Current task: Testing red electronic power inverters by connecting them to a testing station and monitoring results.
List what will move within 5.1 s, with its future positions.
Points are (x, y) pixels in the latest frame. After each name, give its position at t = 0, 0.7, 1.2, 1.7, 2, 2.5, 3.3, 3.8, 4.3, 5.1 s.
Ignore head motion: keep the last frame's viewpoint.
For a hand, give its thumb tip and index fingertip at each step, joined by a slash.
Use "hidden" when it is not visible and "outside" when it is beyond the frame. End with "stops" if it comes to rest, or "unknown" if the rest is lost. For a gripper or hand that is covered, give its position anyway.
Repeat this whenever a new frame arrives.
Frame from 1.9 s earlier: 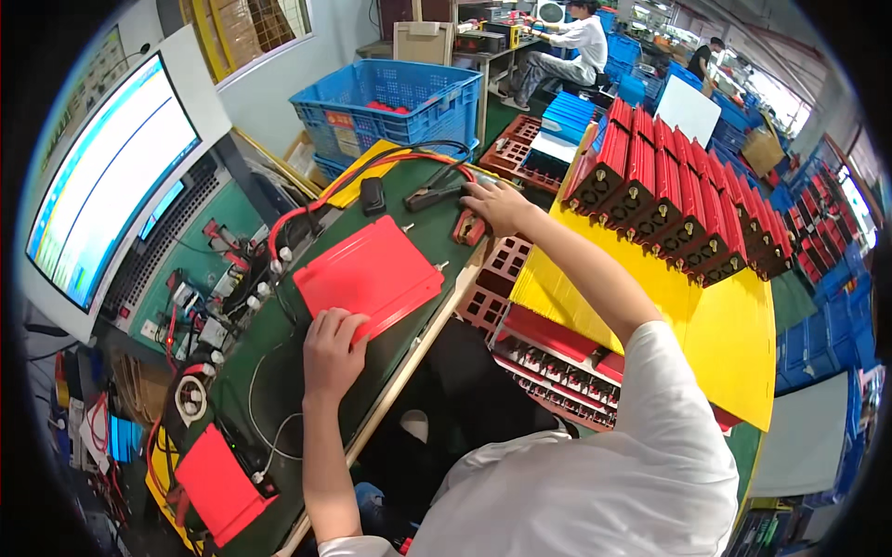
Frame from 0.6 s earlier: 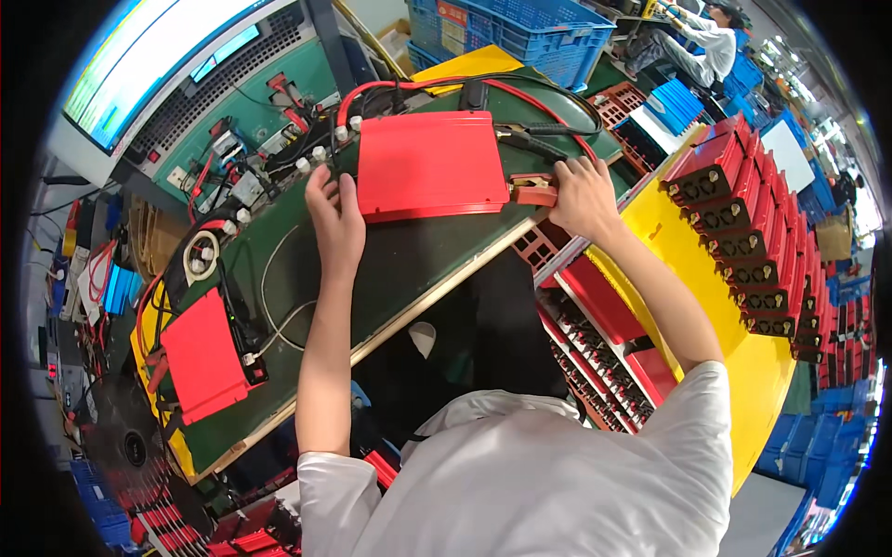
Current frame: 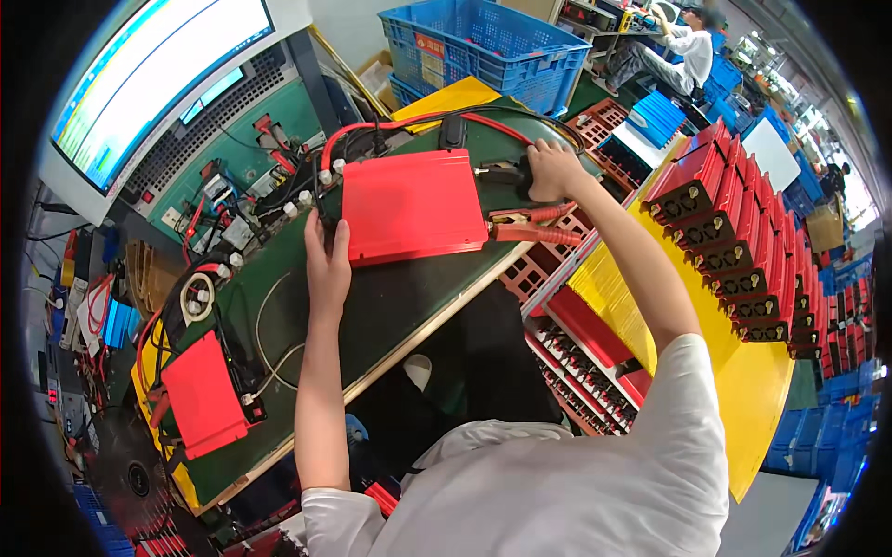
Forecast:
red power inverter: (413, 206) (412, 207) (426, 214) (426, 214) (426, 214) (426, 214) (426, 214) (426, 214) (433, 213) (435, 221)
black battery clamp: (506, 173) (506, 173) (517, 152) (513, 158) stops
thin white USB cable: (258, 334) (258, 334) (258, 334) (258, 334) (255, 309) (258, 304) (258, 328) (266, 356) (308, 384) (310, 392)
black power plug with cord: (329, 210) (330, 209) (361, 244) (350, 261) (343, 275) stops
left hand: (337, 223)/(317, 208) (334, 220)/(317, 209) (351, 219)/(353, 240) (265, 342)/(250, 326) (270, 415)/(233, 404) (263, 414)/(235, 404) (262, 409)/(236, 402) (353, 279)/(349, 267) (335, 229)/(337, 232) (331, 241)/(330, 237)
right hand: (531, 190)/(532, 157) (528, 182)/(526, 159) (533, 163)/(527, 118) (319, 317)/(301, 296) (263, 398)/(253, 380) (259, 391)/(261, 380) (282, 377)/(279, 365) (368, 280)/(379, 270) (393, 301)/(397, 254) (390, 305)/(386, 274)

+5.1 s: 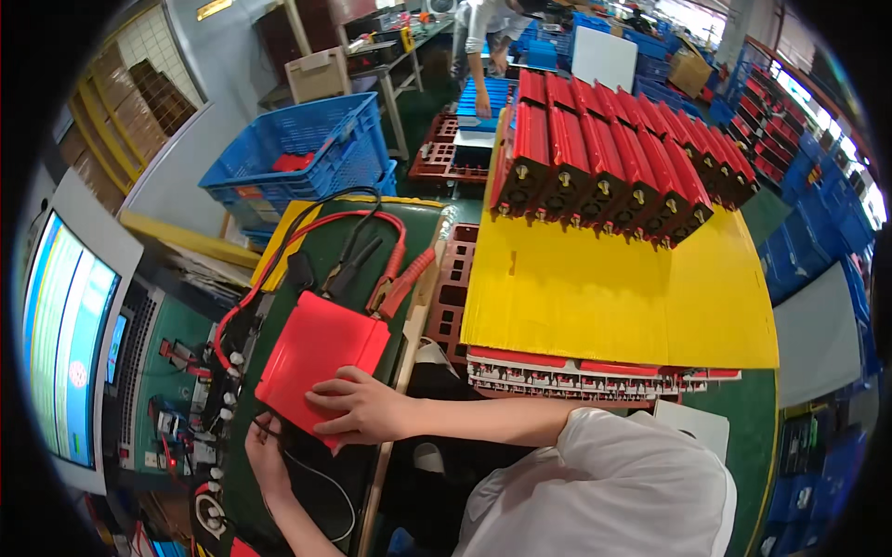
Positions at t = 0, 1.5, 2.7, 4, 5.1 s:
thin white USB cable: (337, 539) (332, 543) (344, 539) (339, 542) (318, 551)
left hand: (268, 419)/(267, 415) (282, 422)/(275, 421) (292, 421)/(289, 407) (282, 418)/(268, 415) (429, 549)/(417, 546)
right hand: (335, 450)/(314, 431) (353, 450)/(329, 435) (365, 419)/(335, 420) (351, 445)/(331, 434) (454, 412)/(450, 394)

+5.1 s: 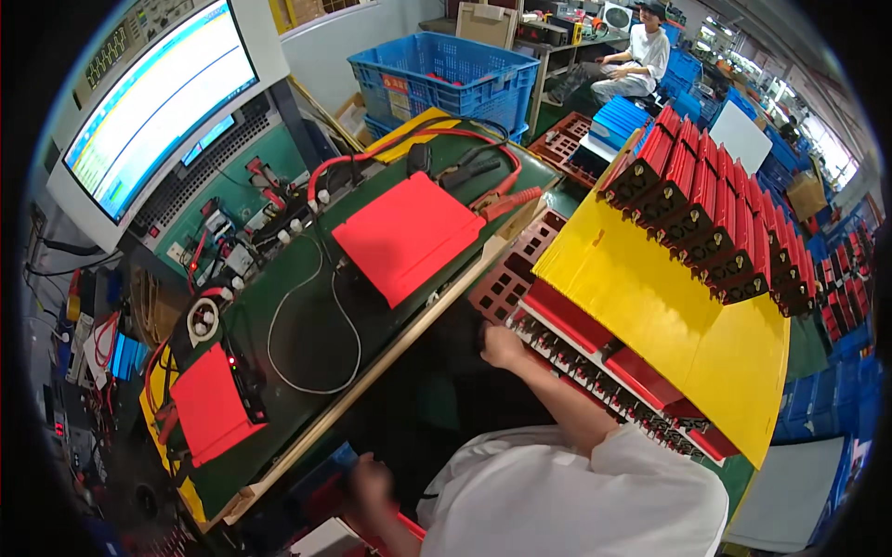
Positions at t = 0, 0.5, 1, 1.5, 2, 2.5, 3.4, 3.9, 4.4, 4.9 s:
thin white USB cable: (290, 383) (290, 383) (290, 383) (290, 383) (290, 383) (290, 383) (290, 383) (290, 383) (271, 352) (277, 349)
left hand: (377, 466)/(368, 457) (381, 459)/(380, 457) (394, 446)/(391, 442) (359, 401)/(359, 397) (307, 292)/(303, 283) (311, 270)/(304, 263) (310, 256)/(305, 255) (327, 269)/(321, 266) (331, 284)/(331, 276) (325, 280)/(331, 276)
right hand: (480, 351)/(484, 334) (483, 359)/(478, 351) (440, 392)/(436, 387) (456, 394)/(451, 391) (443, 402)/(440, 400) (432, 407)/(430, 406) (446, 400)/(443, 397) (443, 403)/(442, 398) (440, 401)/(439, 399) (429, 425)/(428, 420)

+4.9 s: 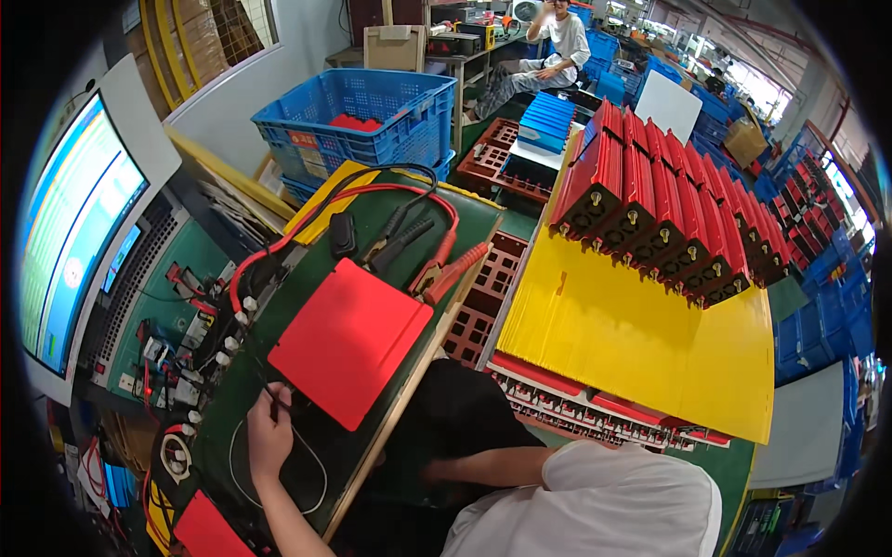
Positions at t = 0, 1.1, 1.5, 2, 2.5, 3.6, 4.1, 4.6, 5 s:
thin white USB cable: (256, 503) (300, 513) (304, 514) (251, 521) (258, 528) stops
left hand: (277, 400)/(281, 393) (274, 404)/(276, 393) (278, 401)/(279, 393) (280, 402)/(277, 383) (257, 390)/(253, 384) (210, 441)/(208, 435) (181, 461)/(187, 466) (186, 445)/(188, 448) (177, 421)/(176, 421)
right hand: (425, 484)/(423, 480) (423, 488)/(418, 484) (427, 475)/(423, 470) (432, 472)/(429, 470) (430, 467)/(426, 464) (432, 457)/(428, 453) (432, 457)/(429, 451) (436, 450)/(432, 445) (431, 459)/(431, 456)

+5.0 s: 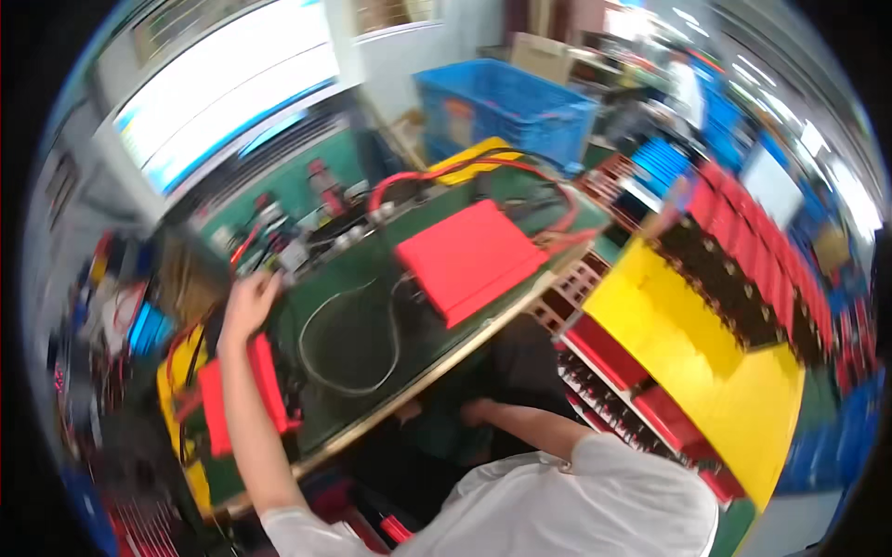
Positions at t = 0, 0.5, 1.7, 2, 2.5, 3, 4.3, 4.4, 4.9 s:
left hand: (279, 271)/(273, 274) (256, 292)/(259, 295) (280, 298)/(281, 298) (276, 308)/(278, 306) (272, 310)/(273, 313) (276, 308)/(279, 308) stops
right hand: (468, 423)/(468, 421) (443, 424)/(443, 421) (459, 318)/(451, 302) (463, 318)/(455, 307) (467, 316)/(461, 307) (477, 302)/(476, 295) (476, 300)/(471, 292) (475, 299)/(471, 290) (474, 293)/(471, 282)

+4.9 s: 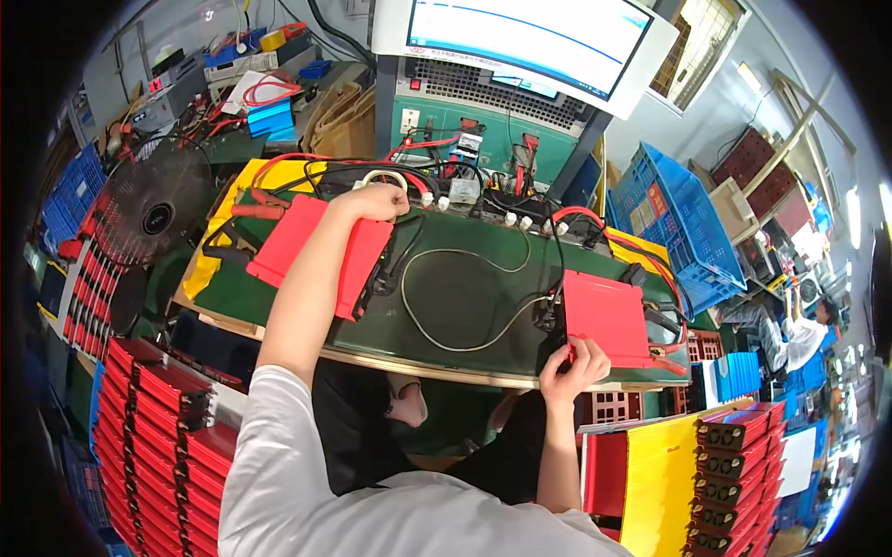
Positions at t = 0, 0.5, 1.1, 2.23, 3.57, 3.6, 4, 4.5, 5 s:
right hand: (564, 348)/(571, 339) (567, 350)/(575, 341) (568, 350)/(577, 341) (564, 350)/(575, 341) (538, 387)/(578, 378) (535, 388)/(575, 378) (525, 397)/(565, 382) (435, 392)/(439, 379) (392, 298)/(408, 290)

